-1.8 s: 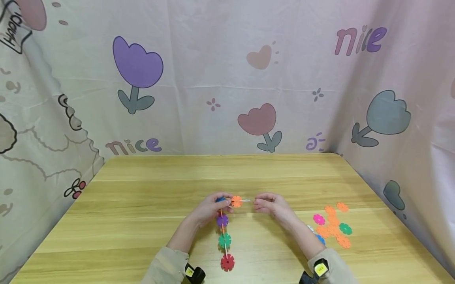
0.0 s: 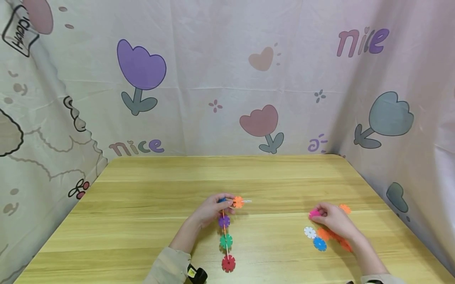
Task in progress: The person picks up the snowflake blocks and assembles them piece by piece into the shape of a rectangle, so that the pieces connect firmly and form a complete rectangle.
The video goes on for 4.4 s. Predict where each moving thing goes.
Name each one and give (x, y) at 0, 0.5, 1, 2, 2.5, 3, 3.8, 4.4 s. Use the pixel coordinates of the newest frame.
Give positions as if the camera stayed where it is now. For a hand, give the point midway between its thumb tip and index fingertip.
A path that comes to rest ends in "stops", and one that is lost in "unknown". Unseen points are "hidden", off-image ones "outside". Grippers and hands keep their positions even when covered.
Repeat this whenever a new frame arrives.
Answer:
multicolored snowflake block assembly: (225, 222) (224, 222) (224, 222) (223, 221) (225, 222) (228, 231) (233, 234) (236, 230)
pink snowflake block: (315, 215) (283, 202) (259, 199) (255, 200) (253, 196) (245, 196) (232, 195) (228, 193)
right hand: (309, 218) (276, 205) (253, 200) (248, 203) (247, 199) (242, 197) (242, 197) (275, 204)

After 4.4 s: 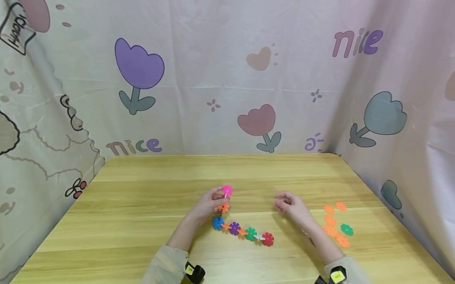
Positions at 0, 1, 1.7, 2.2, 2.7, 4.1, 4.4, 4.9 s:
white snowflake block: (305, 232) (306, 227) (284, 210) (260, 197) (244, 193) (235, 191) stops
right hand: (273, 202) (301, 231) (278, 211) (256, 197) (241, 193) (231, 194) stops

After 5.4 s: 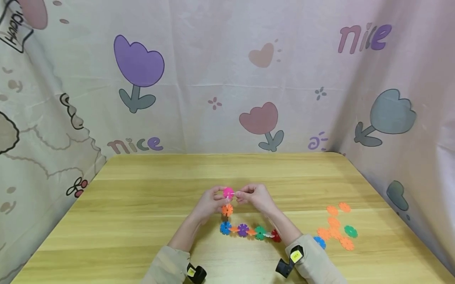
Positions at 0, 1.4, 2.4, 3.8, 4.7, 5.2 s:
orange snowflake block: (345, 207) (345, 207) (345, 207) (332, 200) (273, 192) (251, 195)
right hand: (232, 196) (275, 195) (348, 203) (328, 200) (269, 192) (247, 195)

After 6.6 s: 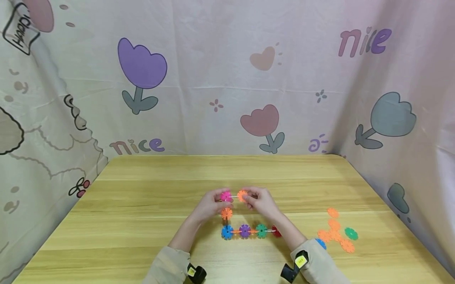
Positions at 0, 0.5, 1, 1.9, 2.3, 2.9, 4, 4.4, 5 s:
multicolored snowflake block assembly: (245, 231) (245, 232) (245, 232) (241, 235) (243, 234) (244, 234) (235, 237) stops
white snowflake block: (234, 196) (234, 198) (233, 198) (232, 198) (232, 198) (232, 199) (225, 202) stops
orange snowflake block: (242, 196) (242, 196) (242, 197) (240, 198) (240, 198) (240, 199) (234, 202) stops
right hand: (238, 196) (238, 197) (237, 197) (235, 199) (235, 199) (235, 199) (232, 202) (235, 202) (300, 200)

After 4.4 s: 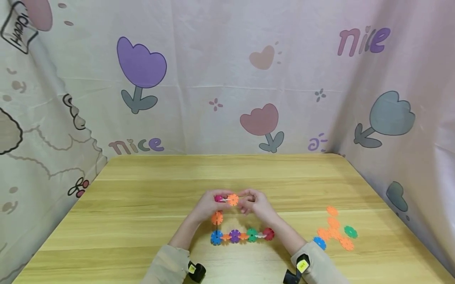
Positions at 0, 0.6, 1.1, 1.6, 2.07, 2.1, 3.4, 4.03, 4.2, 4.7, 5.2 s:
orange snowflake block: (332, 211) (332, 211) (332, 211) (334, 212) (319, 205) (317, 203) (244, 198) stops
right hand: (235, 201) (300, 199) (332, 209) (332, 213) (315, 204) (312, 203) (240, 197) (238, 201) (238, 201) (236, 203) (243, 198)

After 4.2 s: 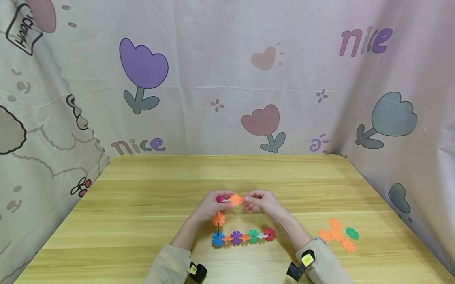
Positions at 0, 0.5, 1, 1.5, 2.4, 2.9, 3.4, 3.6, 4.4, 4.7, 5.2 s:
orange snowflake block: (335, 224) (335, 224) (335, 224) (335, 224) (335, 224) (334, 223) (335, 224) (335, 223) (292, 202) (274, 200) (257, 199)
right hand: (239, 202) (237, 203) (244, 199) (267, 197) (327, 209) (334, 222) (332, 226) (332, 225) (286, 203) (269, 203) (251, 201)

